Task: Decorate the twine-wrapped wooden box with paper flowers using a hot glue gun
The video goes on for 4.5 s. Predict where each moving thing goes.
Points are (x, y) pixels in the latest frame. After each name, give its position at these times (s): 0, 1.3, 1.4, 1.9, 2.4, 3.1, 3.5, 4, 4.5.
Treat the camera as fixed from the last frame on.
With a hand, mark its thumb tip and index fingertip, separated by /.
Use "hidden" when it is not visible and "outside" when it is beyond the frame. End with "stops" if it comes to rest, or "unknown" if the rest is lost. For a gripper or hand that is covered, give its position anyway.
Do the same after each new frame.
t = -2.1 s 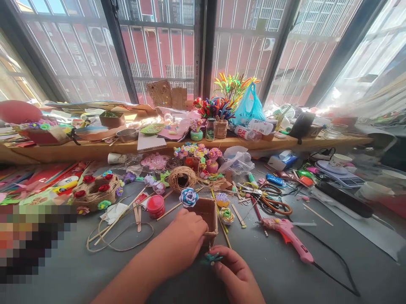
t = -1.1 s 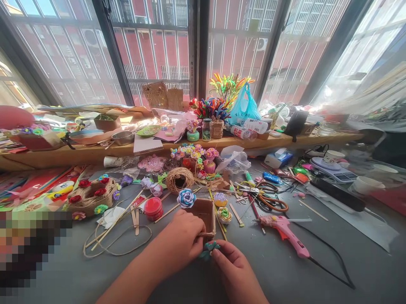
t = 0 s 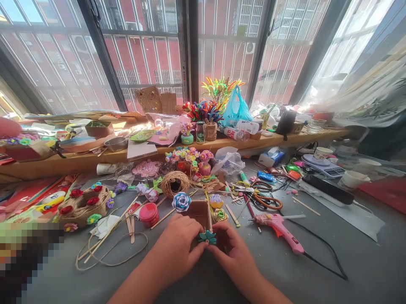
twine-wrapped wooden box with a blue rose: (195, 221) (190, 226) (190, 226) (189, 216) (191, 219) (190, 229) (188, 227) (188, 225) (192, 228)
teal paper flower: (207, 237) (206, 234) (206, 234) (205, 229) (204, 229) (207, 243) (207, 239) (208, 235) (213, 232)
left hand: (204, 244)/(202, 244) (178, 285)/(200, 261) (163, 279)/(191, 262) (190, 237)/(172, 203) (194, 237)/(177, 207) (189, 242)/(169, 212) (185, 237)/(161, 216) (185, 234)/(164, 217) (188, 239)/(166, 215)
right hand: (207, 246)/(211, 230) outside (199, 299)/(188, 276) (207, 235)/(201, 214) (209, 234)/(204, 229) (217, 247)/(207, 235) (208, 229)/(205, 222) (209, 228)/(208, 227) (206, 239)/(212, 230)

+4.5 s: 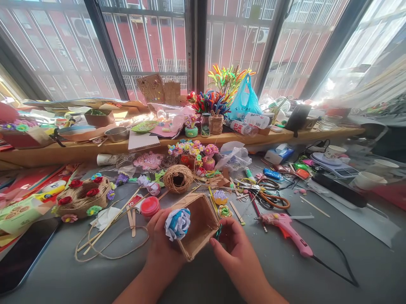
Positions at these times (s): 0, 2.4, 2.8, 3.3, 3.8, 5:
twine-wrapped wooden box with a blue rose: (195, 225) (189, 212) stops
teal paper flower: (218, 232) (219, 247) (214, 240) (214, 245) (210, 244) (207, 243)
orange-handled scissors: (270, 198) (285, 187) (291, 184) (255, 241) (248, 246) (243, 250)
left hand: (190, 236)/(168, 212) (220, 250)/(211, 246) (214, 241)/(205, 242) (216, 248)/(206, 248) (214, 253)/(209, 246) (214, 245)/(205, 254)
right hand: (210, 238)/(216, 228) (281, 190)/(276, 177) (284, 190)/(283, 177) (266, 252)/(260, 237) (257, 258)/(255, 246) (251, 264)/(250, 251)

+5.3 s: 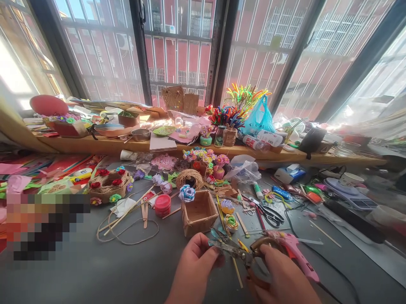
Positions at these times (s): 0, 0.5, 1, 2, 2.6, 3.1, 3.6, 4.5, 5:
teal paper flower: (218, 239) (218, 241) (216, 240) (222, 245) (215, 223) (215, 220) (214, 223) (214, 218) (215, 218)
orange-handled scissors: (247, 258) (248, 257) (267, 232) (285, 207) stops
right hand: (250, 274)/(255, 263) (252, 271)/(259, 268) (265, 246)/(269, 241) (228, 242)/(226, 243) (221, 224)/(219, 226) (221, 223)/(220, 224) (223, 223)/(221, 225) (218, 221)/(215, 213) (223, 220)/(219, 210)

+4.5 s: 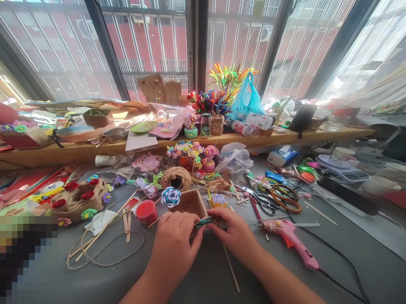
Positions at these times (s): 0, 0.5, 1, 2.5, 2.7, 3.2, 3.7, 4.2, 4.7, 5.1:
teal paper flower: (203, 222) (203, 222) (204, 221) (203, 234) stops
pink hot glue gun: (289, 235) (289, 235) (289, 235) hidden (244, 233) (240, 237) (240, 241) (241, 245) stops
left hand: (199, 224)/(200, 227) (198, 227)/(201, 218) unknown
right hand: (209, 224)/(204, 215) (213, 222)/(208, 211) (259, 256)/(264, 260) unknown

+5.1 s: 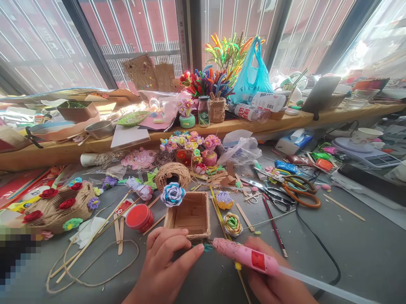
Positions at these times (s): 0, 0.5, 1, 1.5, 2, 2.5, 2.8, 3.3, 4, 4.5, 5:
twine-wrapped wooden box with a blue rose: (188, 218) (188, 218) (188, 216) (187, 217) (187, 217) (188, 217) (188, 217) (188, 219) (186, 220) (188, 233) (194, 234)
pink hot glue gun: (253, 258) (261, 262) (252, 253) (251, 250) (251, 251) (285, 232) (323, 224) (335, 229) (333, 233) stops
left hand: (189, 247)/(202, 250) (186, 246)/(201, 248) (186, 245)/(201, 248) (184, 245)/(200, 248) (185, 246)/(200, 248) (188, 243)/(198, 242) (189, 242)/(195, 229) (190, 241)/(196, 231) (190, 240)/(196, 235) (188, 272)/(198, 274) (189, 280)/(203, 282)
right hand: (246, 262)/(241, 269) (253, 267)/(247, 267) (247, 260)/(240, 264) (248, 258)/(241, 263) (248, 257)/(239, 261) (279, 244)/(268, 231) (311, 238)/(304, 222) (317, 227)/(328, 240) (236, 254)/(223, 234) (225, 263)/(208, 260) (227, 264)/(209, 262)

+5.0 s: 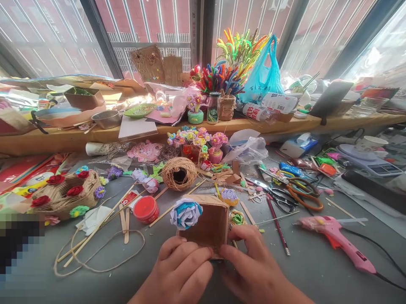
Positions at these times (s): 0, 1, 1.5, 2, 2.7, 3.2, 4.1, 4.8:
twine-wrapped wooden box with a blue rose: (203, 227) (204, 214) (204, 209) (205, 209) (205, 207) (206, 232) (201, 229) (202, 229)
teal paper flower: hidden (214, 237) (214, 228) (217, 228) (218, 221) (221, 213) (213, 208) (215, 207)
left hand: (200, 270)/(212, 273) (196, 236)/(197, 233) (199, 239)/(201, 230) (204, 235)/(208, 230) (191, 220)/(182, 203) (187, 224)/(179, 212) (204, 252)/(175, 204) (205, 252)/(176, 203)
right hand: (234, 257)/(218, 254) (222, 240)/(217, 233) (219, 234)/(217, 218) (219, 233)/(218, 218) (223, 225)/(220, 210) (223, 225)/(224, 200) (262, 270)/(260, 279) (325, 243)/(332, 237)

